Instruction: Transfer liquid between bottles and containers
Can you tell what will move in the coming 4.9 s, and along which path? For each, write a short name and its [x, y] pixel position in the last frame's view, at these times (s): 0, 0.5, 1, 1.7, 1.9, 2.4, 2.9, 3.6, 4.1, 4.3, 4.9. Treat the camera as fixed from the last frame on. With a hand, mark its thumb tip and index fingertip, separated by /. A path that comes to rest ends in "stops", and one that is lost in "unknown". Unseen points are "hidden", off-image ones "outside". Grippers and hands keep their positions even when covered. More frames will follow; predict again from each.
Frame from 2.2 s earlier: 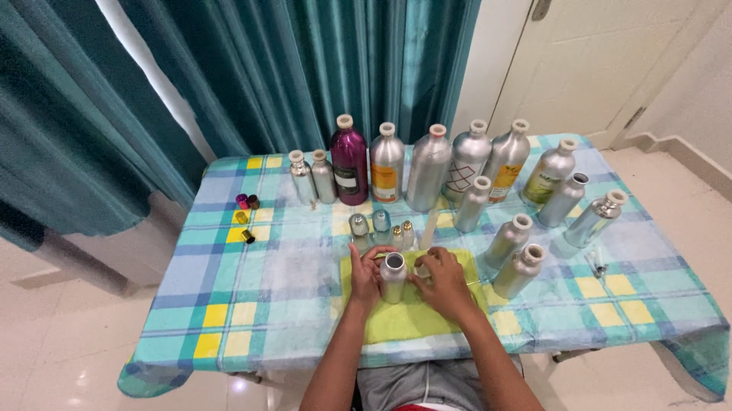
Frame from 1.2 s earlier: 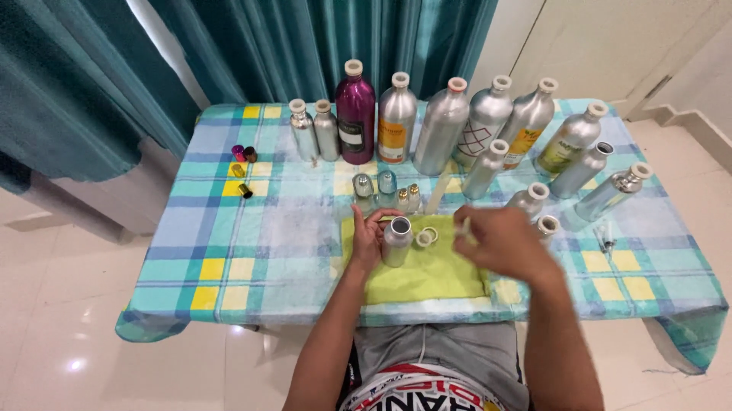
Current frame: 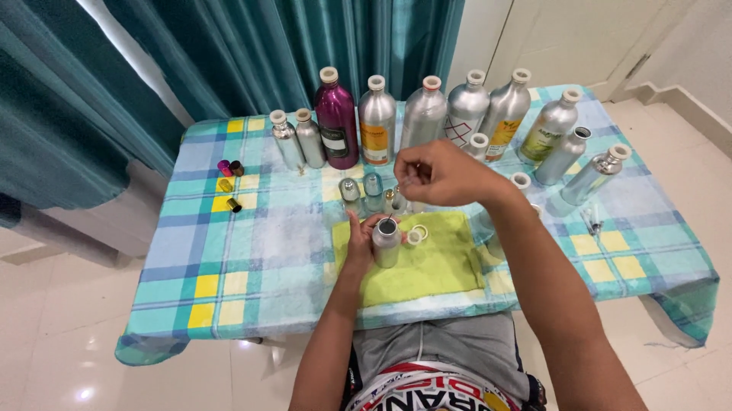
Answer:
clear syringe with long needle: [399, 199] [394, 205] [395, 204] [396, 205] [396, 206] [393, 211] [489, 112] [457, 97] [505, 93] [525, 91] [587, 85]
left hand: [348, 212]/[399, 218] [352, 214]/[398, 223] [362, 211]/[399, 223] [359, 214]/[398, 221] [359, 213]/[399, 222] [358, 212]/[400, 223] [363, 211]/[399, 232] stops
right hand: [405, 190]/[405, 187] [401, 198]/[398, 194] [401, 199]/[407, 190] [407, 198]/[424, 179] [405, 198]/[415, 179] [392, 186]/[387, 189] [542, 93]/[470, 93] [461, 73]/[445, 97] [451, 92]/[455, 98] [452, 95]/[456, 98] [583, 72]/[580, 87]

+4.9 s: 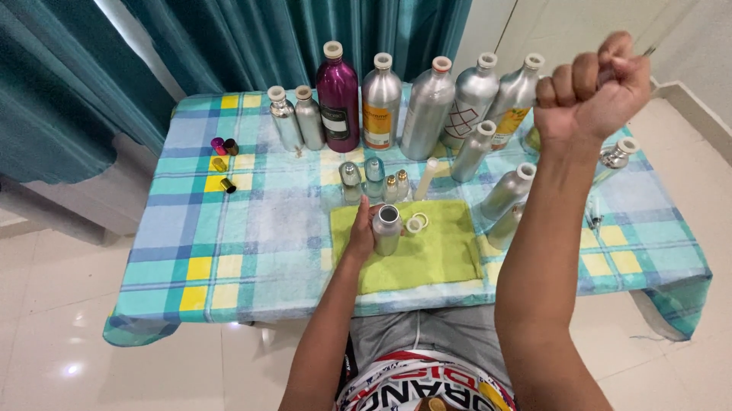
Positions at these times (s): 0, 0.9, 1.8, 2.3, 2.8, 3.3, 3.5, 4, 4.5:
clear syringe with long needle: [609, 73] [522, 129] hidden hidden hidden hidden [433, 243] stops
white plastic stopper with ring: [414, 225] [414, 225] [414, 225] [419, 220] [420, 222] [420, 222] [423, 219] [388, 208] [385, 209]
left hand: [365, 197]/[395, 219] [366, 193]/[389, 219] [371, 195]/[394, 219] [381, 194]/[398, 223] [377, 196]/[390, 219] stops
right hand: [606, 59]/[601, 74] [522, 114]/[518, 112] [417, 229]/[423, 211] [420, 217]/[419, 212] [421, 223]/[413, 215] [423, 215]/[417, 219] [425, 214]/[415, 213] [393, 206]/[382, 190] [392, 206]/[388, 201]

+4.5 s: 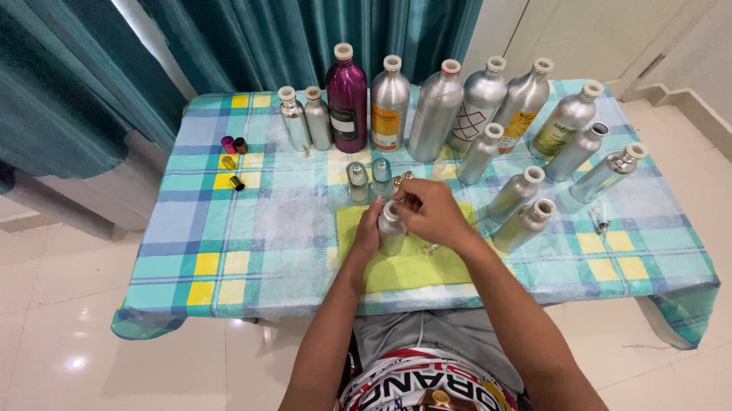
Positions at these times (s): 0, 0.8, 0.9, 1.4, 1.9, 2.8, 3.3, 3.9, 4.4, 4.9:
left hand: [381, 197]/[401, 211] [378, 198]/[397, 214] [377, 194]/[399, 210] [386, 207]/[390, 196] [388, 227]/[381, 199] [362, 199]/[392, 208] [367, 197]/[397, 206] [361, 195]/[404, 213] stops
right hand: [399, 206]/[395, 201] [393, 218]/[393, 199] [395, 219]/[386, 195] [376, 226]/[394, 195] [381, 222]/[396, 201] [394, 219]/[386, 203] [399, 220]/[401, 187] [394, 218]/[408, 190] [393, 225]/[401, 207] [390, 223]/[403, 208]

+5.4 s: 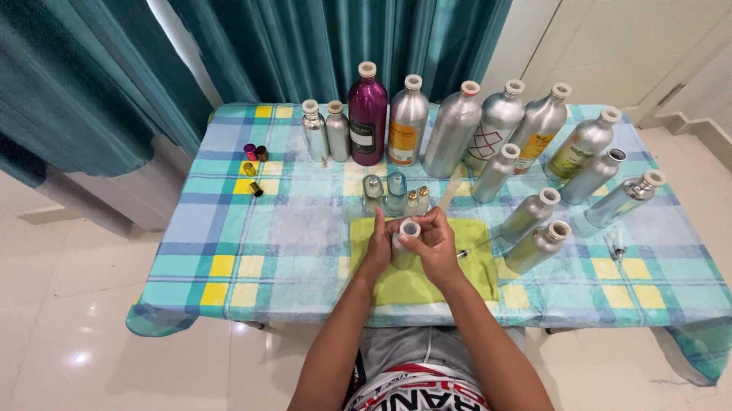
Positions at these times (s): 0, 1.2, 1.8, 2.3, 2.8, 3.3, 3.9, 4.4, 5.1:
small aluminium bottle: [404, 245] [448, 242] [510, 184] [507, 198] [506, 200] [506, 200] [509, 197] stops
white plastic stopper with ring: [409, 229] [464, 219] [531, 154] [525, 174] hidden hidden [528, 170] [526, 168] [522, 168]
small aluminium bottle: [495, 175] [495, 175] [495, 175] [495, 175] [496, 175] [482, 186] stops
left hand: [377, 208]/[418, 223] [357, 208]/[392, 229] [371, 208]/[389, 229] [375, 209]/[390, 229] [377, 210]/[391, 227] [382, 210]/[394, 227] stops
right hand: [402, 235]/[421, 222] [451, 233]/[456, 211] [518, 157]/[531, 149] [507, 182]/[528, 169] [500, 163]/[513, 137] [490, 170]/[496, 154] [516, 188]/[522, 168] [517, 183]/[518, 166] [533, 200]/[546, 170]

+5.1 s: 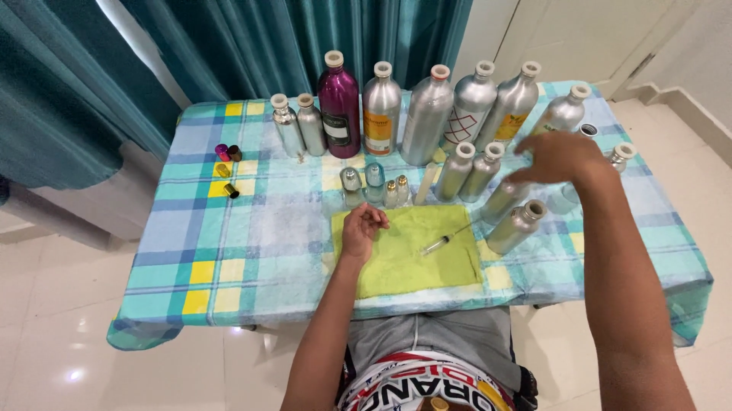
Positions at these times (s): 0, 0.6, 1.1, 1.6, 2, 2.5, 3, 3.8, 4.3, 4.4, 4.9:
left hand: [363, 204]/[377, 218] [364, 205]/[377, 219] [363, 205]/[376, 220] [354, 205]/[372, 218] [357, 204]/[372, 218] [378, 210]/[390, 223] [367, 204]/[381, 217] stops
right hand: [506, 183]/[517, 151] [517, 175]/[526, 154] [506, 176]/[521, 155] [495, 225]/[500, 225] [416, 239]/[414, 239] [407, 245]/[409, 249] [408, 246]/[408, 246] [411, 244]/[405, 233] [408, 245]/[402, 233] [408, 245]/[402, 233] [405, 246]/[398, 238]

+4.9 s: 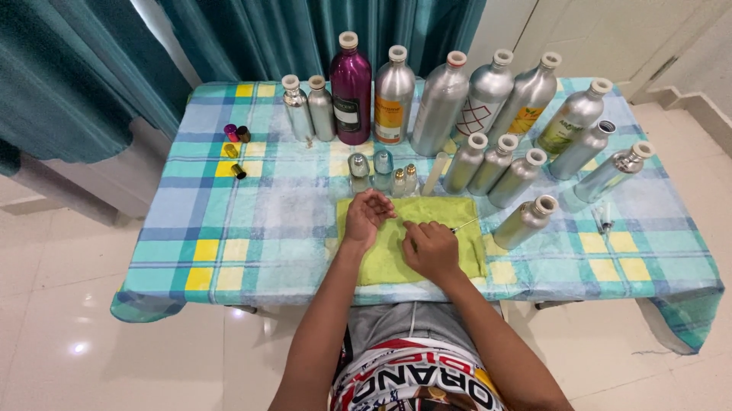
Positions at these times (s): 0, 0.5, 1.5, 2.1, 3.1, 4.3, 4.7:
clear glass perfume bottle with silver sprayer: [359, 171] [359, 171] [359, 171] [359, 171] [359, 171] [364, 186] [420, 217]
left hand: [370, 188]/[385, 199] [372, 190]/[383, 197] [327, 192]/[341, 203] [338, 189]/[344, 203] [370, 194]/[342, 172] [371, 197]/[366, 197] [420, 223]/[414, 244]
right hand: [410, 233]/[404, 225] [406, 236]/[402, 236] [406, 238]/[401, 236] [406, 237]/[402, 236] [406, 236]/[403, 236] [415, 230]/[425, 204] [407, 239]/[438, 203]

